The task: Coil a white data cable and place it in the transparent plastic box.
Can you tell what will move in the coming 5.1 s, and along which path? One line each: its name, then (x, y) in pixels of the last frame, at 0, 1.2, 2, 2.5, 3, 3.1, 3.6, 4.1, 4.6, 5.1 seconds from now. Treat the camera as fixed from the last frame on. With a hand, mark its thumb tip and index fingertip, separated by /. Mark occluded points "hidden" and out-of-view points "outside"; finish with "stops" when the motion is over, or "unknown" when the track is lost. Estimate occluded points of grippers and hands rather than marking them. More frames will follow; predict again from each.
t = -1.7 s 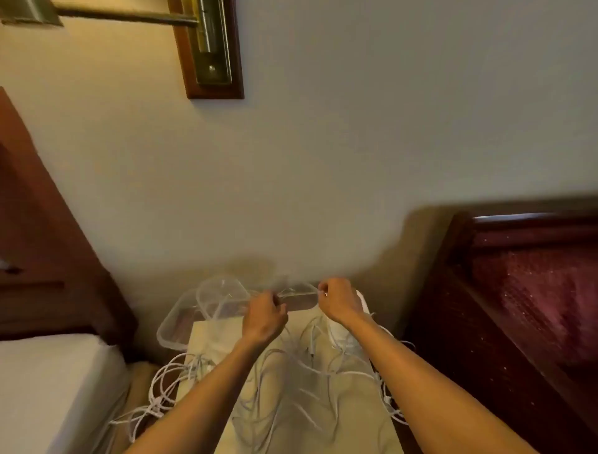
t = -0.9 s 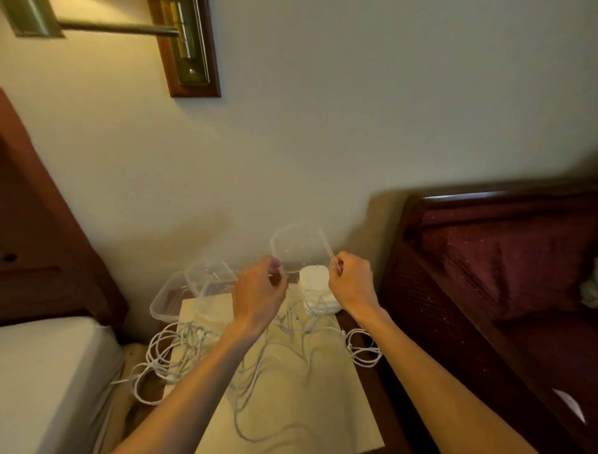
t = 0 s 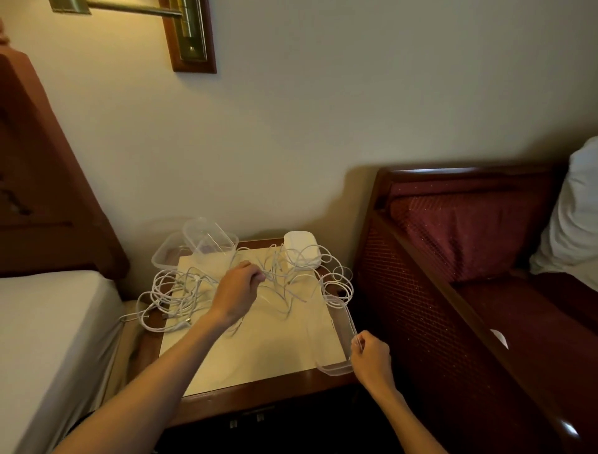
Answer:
white data cable: (264, 276) (224, 173) (225, 139) (259, 202) (256, 216) (259, 217) (249, 208) (245, 165) (164, 135) (148, 147)
left hand: (262, 275)/(263, 282) (188, 163)/(197, 162) (218, 170)/(192, 140) (134, 207)/(141, 198) (278, 256)/(268, 240) (281, 265)/(271, 255) (239, 259)/(225, 225) (221, 186)/(226, 198) (112, 103)/(117, 124) (132, 167)/(134, 121)
right hand: (358, 347)/(356, 355) (275, 258)/(251, 238) (256, 178)/(254, 178) (288, 217)/(284, 223) (265, 197)/(261, 202) (265, 193)/(261, 200) (273, 174)/(266, 184) (264, 152)/(274, 171) (205, 164)/(207, 187) (176, 142)/(178, 171)

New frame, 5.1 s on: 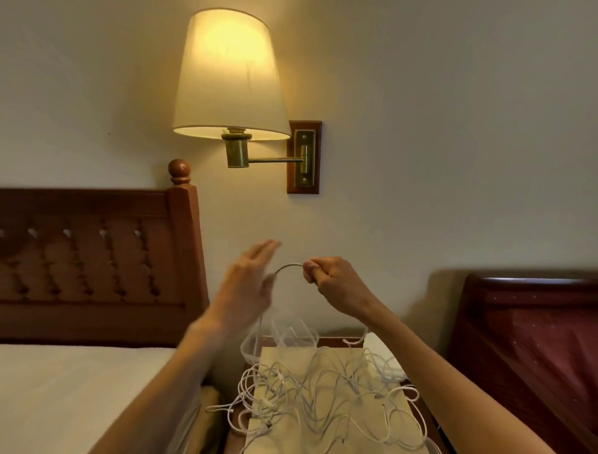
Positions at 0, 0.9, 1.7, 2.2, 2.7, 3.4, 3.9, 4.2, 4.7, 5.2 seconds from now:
white data cable: (290, 265) (295, 245) (289, 308) (394, 392) outside (349, 382) outside (412, 400) (447, 417) outside
left hand: (271, 277)/(278, 243) (288, 256)/(291, 226) (227, 393)/(221, 379) (412, 404)/(406, 392) (211, 364)/(225, 357) (213, 285)/(231, 296) outside/(461, 450) (299, 332)/(310, 360) outside outside
right hand: (309, 261)/(311, 285) (324, 250)/(326, 274) (342, 290)/(335, 325) (392, 368)/(415, 451) (508, 422)/outside outside (482, 419)/outside (526, 446)/outside outside (523, 413)/outside

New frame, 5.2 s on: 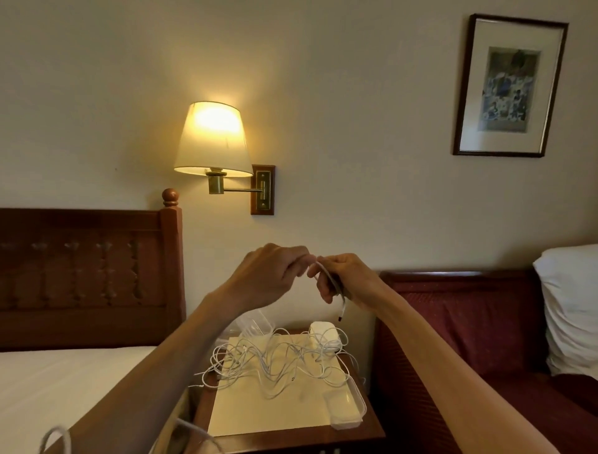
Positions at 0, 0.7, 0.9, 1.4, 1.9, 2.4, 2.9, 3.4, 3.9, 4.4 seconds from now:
white data cable: (320, 266) (313, 268) (323, 260) (327, 280) (311, 276) (321, 244) (322, 280) (311, 286) (306, 251) (311, 247)
left hand: (311, 256)/(302, 272) (274, 280)/(274, 297) (255, 297)/(257, 309) (320, 283)/(310, 305) (310, 242)/(297, 255) (275, 285)/(275, 301) (318, 271)/(305, 288) (305, 264)/(303, 275) (289, 246)/(290, 260) (302, 241)/(297, 239)
right hand: (320, 256)/(310, 278) (331, 252)/(333, 257) (345, 247)/(348, 251) (319, 255)/(311, 275) (319, 249)/(316, 261) (331, 220)/(327, 229) (309, 253)/(304, 278) (312, 262)/(314, 275) (313, 234)/(318, 238) (314, 233)/(313, 238)

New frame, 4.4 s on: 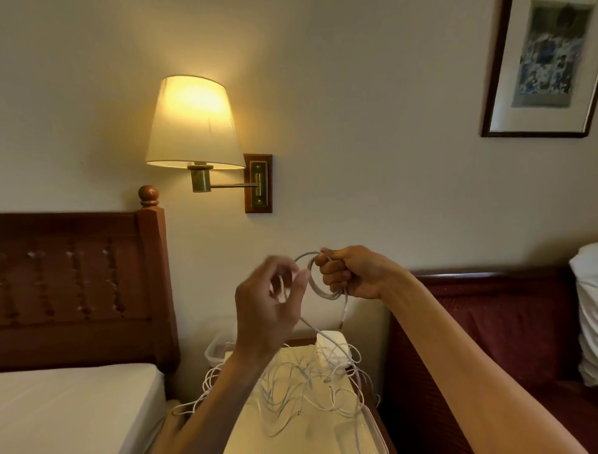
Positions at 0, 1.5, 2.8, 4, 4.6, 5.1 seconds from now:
white data cable: (321, 276) (302, 302) (302, 300) (291, 293) stops
left hand: (310, 274)/(303, 269) (292, 272)/(276, 280) (288, 270)/(289, 273) (278, 270)/(281, 298) (275, 267)/(276, 295) (277, 268)/(273, 289)
right hand: (324, 252)/(324, 262) (303, 273)/(295, 299) (305, 275)/(302, 298) (310, 272)/(310, 275) (297, 291)/(306, 288) (310, 312)/(318, 295)

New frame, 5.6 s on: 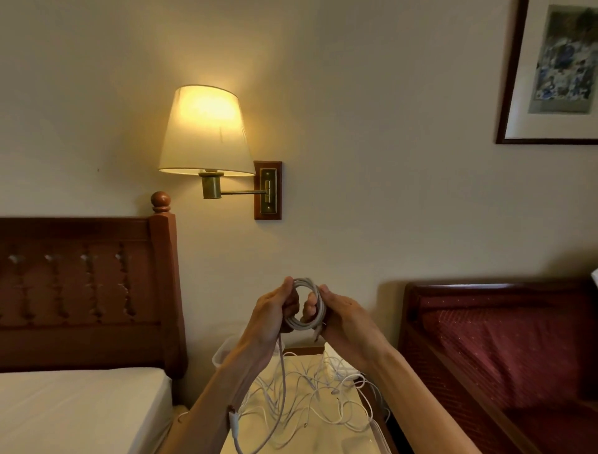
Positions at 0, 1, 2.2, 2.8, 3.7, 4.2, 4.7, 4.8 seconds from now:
white data cable: (305, 304) (317, 291) (312, 299) (310, 287) (304, 307) (300, 353) (354, 428) (357, 431)
left hand: (291, 274)/(293, 307) (310, 290)/(298, 313) (294, 291)/(308, 295) (304, 302)/(307, 328) (290, 281)/(302, 303) (283, 339)/(292, 354) outside outside
right hand: (320, 286)/(306, 306) (316, 279)/(311, 298) (329, 269)/(324, 292) (327, 256)/(317, 282) (317, 270)/(308, 298) (311, 361)/(313, 336) (358, 435)/(351, 420) (358, 452)/(349, 430)

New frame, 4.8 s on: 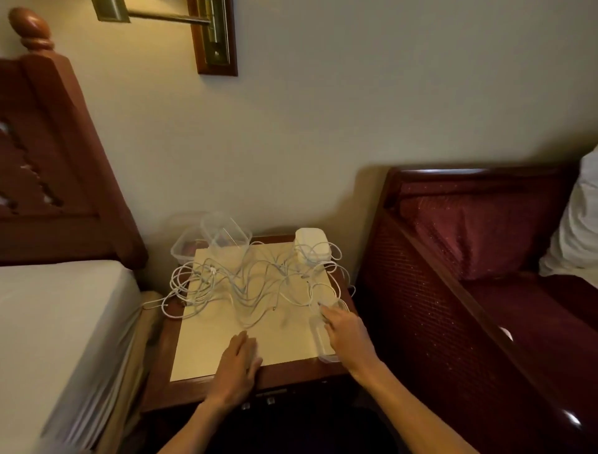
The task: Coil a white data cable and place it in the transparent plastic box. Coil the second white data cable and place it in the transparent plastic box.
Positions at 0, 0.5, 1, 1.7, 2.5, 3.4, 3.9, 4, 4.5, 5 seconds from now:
white data cable: hidden hidden (305, 281) (286, 249) (261, 156) (279, 136) (266, 139) (247, 135) (252, 134) (256, 170)
left hand: (261, 357)/(254, 339) (258, 358)/(251, 336) (257, 360)/(250, 345) (257, 364)/(252, 354) (241, 142)/(251, 145) (261, 131)/(270, 138) (166, 223)/(177, 176) (215, 176)/(214, 134) (141, 63)/(156, 63) (224, 186)/(217, 153)
right hand: (326, 331)/(318, 314) (329, 341)/(323, 339) (306, 297)/(302, 296) (287, 248)/(284, 251) (277, 167)/(273, 171) (290, 152)/(284, 153) (312, 140)/(306, 144) (288, 139)/(283, 141) (321, 192)/(314, 199) (281, 158)/(275, 176)

